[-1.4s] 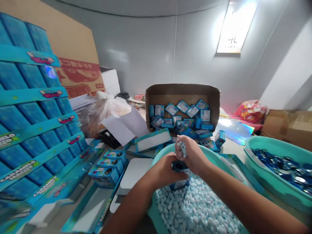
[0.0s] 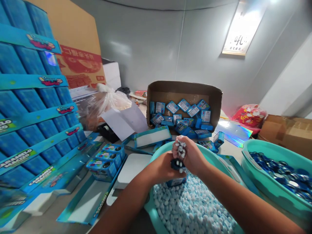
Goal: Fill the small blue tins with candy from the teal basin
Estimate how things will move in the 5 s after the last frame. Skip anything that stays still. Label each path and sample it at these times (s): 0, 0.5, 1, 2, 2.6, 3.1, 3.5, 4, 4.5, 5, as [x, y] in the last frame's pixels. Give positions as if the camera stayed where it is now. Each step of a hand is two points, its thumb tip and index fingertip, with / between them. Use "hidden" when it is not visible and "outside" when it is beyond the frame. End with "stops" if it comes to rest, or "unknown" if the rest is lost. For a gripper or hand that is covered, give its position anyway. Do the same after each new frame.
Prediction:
small blue candy tin: [177, 174] [177, 175] [177, 174] [178, 174] [178, 173] [178, 173] [179, 172] [178, 173] [175, 152] [136, 162]
left hand: [185, 176]/[188, 164] [185, 176]/[186, 166] [185, 174]/[186, 163] [184, 173]/[188, 153] [186, 172]/[190, 151] [186, 171]/[190, 149] [183, 174]/[183, 164] [183, 175]/[184, 167] [177, 154]/[175, 141] [137, 160]/[132, 157]
right hand: [178, 137]/[178, 144] [178, 139]/[180, 144] [178, 137]/[179, 146] [176, 135]/[176, 152] [182, 132]/[173, 152] [185, 130]/[174, 151] [182, 154]/[187, 159] [176, 160]/[176, 164] [180, 136]/[181, 137] [171, 190]/[165, 170]

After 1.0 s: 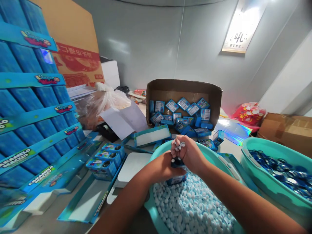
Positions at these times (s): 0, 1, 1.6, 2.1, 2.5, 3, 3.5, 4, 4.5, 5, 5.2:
small blue candy tin: [177, 173] [177, 172] [177, 172] [178, 172] [179, 171] [177, 172] [175, 151] [136, 161] stops
left hand: [185, 173]/[186, 162] [184, 171]/[188, 152] [185, 170]/[190, 149] [186, 169]/[190, 147] [183, 173]/[183, 163] [183, 173]/[184, 166] [177, 152]/[174, 140] [137, 159]/[132, 156] [129, 137]/[125, 136] [114, 132]/[110, 133] [111, 132]/[105, 132]
right hand: [177, 136]/[179, 145] [176, 134]/[176, 151] [181, 130]/[173, 150] [185, 129]/[174, 150] [181, 153]/[187, 157] [176, 158]/[176, 163] [180, 134]/[180, 136] [171, 189]/[165, 169] [173, 184]/[171, 179] [170, 167]/[168, 168] [170, 165]/[169, 166]

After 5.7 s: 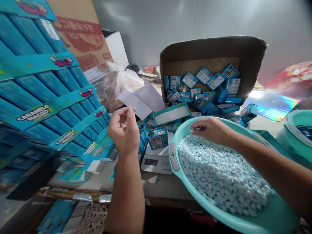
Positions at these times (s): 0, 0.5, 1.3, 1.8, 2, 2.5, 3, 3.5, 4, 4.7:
left hand: [131, 109]/[132, 108] [133, 109]/[134, 107] [135, 110]/[135, 109] [137, 111]/[136, 110] [136, 110]/[134, 109] [142, 111]/[142, 110] [179, 130]/[179, 121] [205, 172]/[200, 170] [202, 161]/[203, 159] [162, 134]/[158, 132]
right hand: [191, 133]/[190, 133] [153, 133]/[149, 131] [161, 133]/[156, 135] [183, 139]/[181, 140] [192, 160]/[188, 149] [197, 157]/[193, 154] unknown

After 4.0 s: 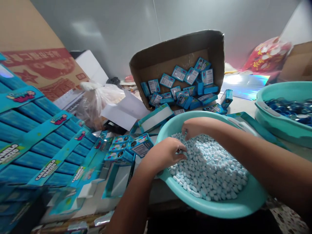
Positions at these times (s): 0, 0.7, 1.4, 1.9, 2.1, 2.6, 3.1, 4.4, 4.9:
left hand: [185, 158]/[187, 155] [141, 142]/[138, 140] [138, 139]/[139, 142] [194, 182]/[194, 174] [190, 176]/[192, 179] [153, 142]/[156, 141] [137, 140]/[135, 140] [193, 180]/[195, 176] [192, 177]/[185, 183]

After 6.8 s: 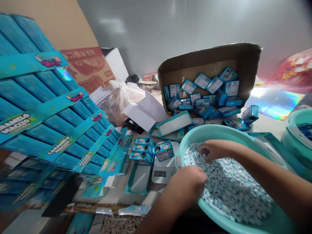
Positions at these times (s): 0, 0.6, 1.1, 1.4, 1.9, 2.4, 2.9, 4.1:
left hand: [204, 186]/[205, 188] [155, 148]/[159, 146] [224, 189]/[230, 189] [225, 194]/[230, 196] [226, 194]/[232, 194] [155, 149]/[160, 146] [162, 146]/[164, 142] [165, 154]/[161, 141]

